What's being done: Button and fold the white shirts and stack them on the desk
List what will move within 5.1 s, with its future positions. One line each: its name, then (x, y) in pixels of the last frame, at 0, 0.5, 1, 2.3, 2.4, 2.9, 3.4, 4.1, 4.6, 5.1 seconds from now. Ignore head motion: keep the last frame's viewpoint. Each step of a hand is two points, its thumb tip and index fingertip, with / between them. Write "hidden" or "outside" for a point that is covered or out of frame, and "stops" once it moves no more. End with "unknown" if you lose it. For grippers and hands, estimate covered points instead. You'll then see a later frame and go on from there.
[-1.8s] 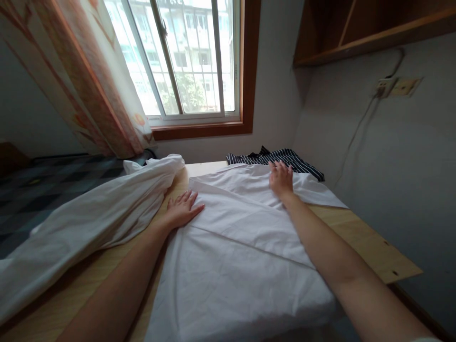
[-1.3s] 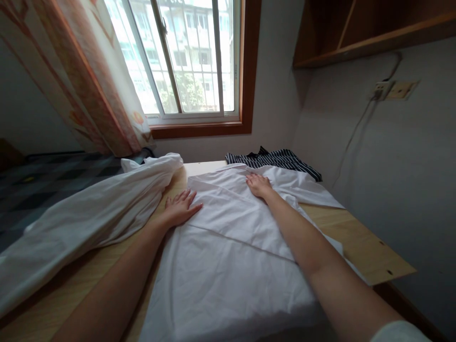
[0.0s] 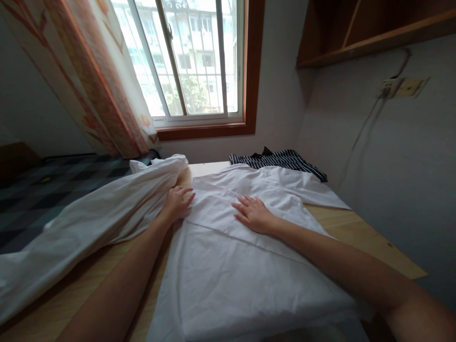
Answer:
left hand: (195, 194)/(194, 191) (214, 205)/(211, 196) (211, 208)/(208, 198) (220, 185)/(209, 180) (216, 184)/(208, 181) (222, 202)/(216, 191) (218, 204)/(214, 195) stops
right hand: (234, 216)/(231, 204) (258, 206)/(256, 197) (278, 206)/(281, 195) (257, 181)/(260, 177) (257, 181)/(261, 177) (257, 182)/(261, 177) (286, 180)/(283, 175) (337, 187)/(338, 190) (253, 223)/(249, 223) (275, 195)/(281, 197)

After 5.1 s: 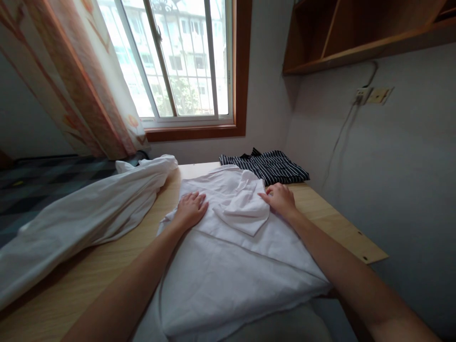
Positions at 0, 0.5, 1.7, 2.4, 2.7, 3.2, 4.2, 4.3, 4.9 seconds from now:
left hand: (206, 203)/(205, 196) (204, 191)/(206, 198) (196, 225)/(193, 231) (187, 264)/(170, 256) (187, 265)/(171, 257) (184, 265)/(168, 260) (179, 258)/(164, 254) stops
right hand: (261, 193)/(267, 195) (250, 212)/(253, 212) (278, 192)/(275, 191) (270, 181)/(265, 180) (255, 174)/(258, 168) (259, 163)/(260, 165) (278, 195)/(267, 189) (280, 198)/(270, 191) (284, 202)/(283, 203)

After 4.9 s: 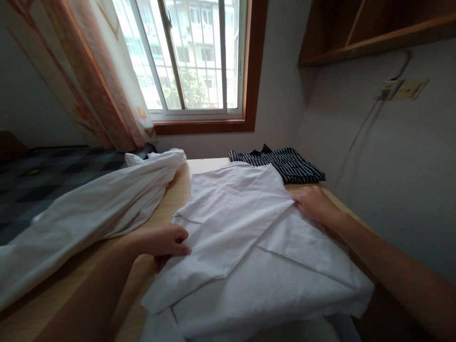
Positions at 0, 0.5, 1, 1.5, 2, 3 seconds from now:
left hand: (191, 256)/(177, 251) (184, 268)/(164, 262) (186, 256)/(181, 244) (186, 234)/(181, 228) (244, 249)/(247, 225) (245, 258)/(248, 225)
right hand: (299, 202)/(297, 204) (248, 216)/(248, 207) (244, 231)/(245, 208) (243, 234)/(244, 208) (249, 214)/(250, 200) (241, 223)/(233, 211)

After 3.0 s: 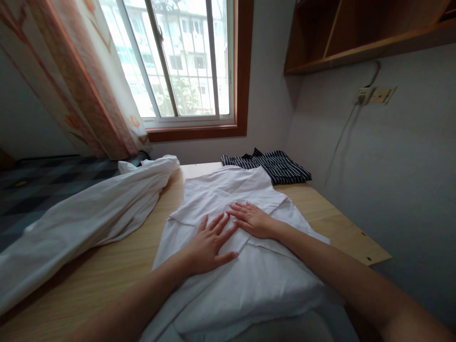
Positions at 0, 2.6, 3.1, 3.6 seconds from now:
white shirt: (235, 237) (235, 233) (227, 212) (231, 217)
right hand: (232, 224)/(225, 213) (258, 163)/(258, 162) (253, 145)/(251, 141) (238, 188)/(236, 181)

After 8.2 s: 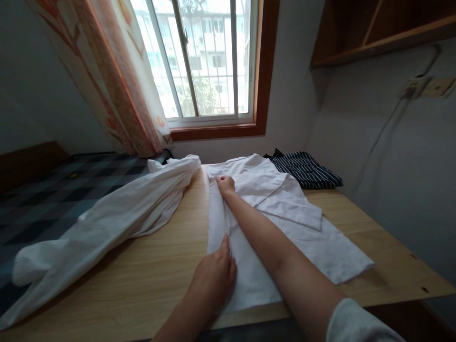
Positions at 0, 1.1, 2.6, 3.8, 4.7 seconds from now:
left hand: (231, 260)/(228, 237) (240, 283)/(251, 278) (223, 291)/(234, 257) (231, 234)/(228, 215) (292, 225)/(292, 209)
right hand: (217, 179)/(217, 183) (207, 204)/(207, 194) unknown

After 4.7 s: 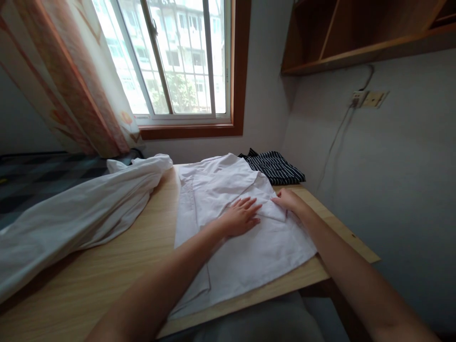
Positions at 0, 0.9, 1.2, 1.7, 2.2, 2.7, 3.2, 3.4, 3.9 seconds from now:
left hand: (259, 221)/(261, 207) (254, 217)/(256, 207) (261, 219)/(265, 216) (280, 254)/(288, 253) (276, 253)/(286, 256) (275, 254)/(284, 253) (274, 253)/(284, 254) (273, 254)/(286, 257) (282, 254)/(296, 249)

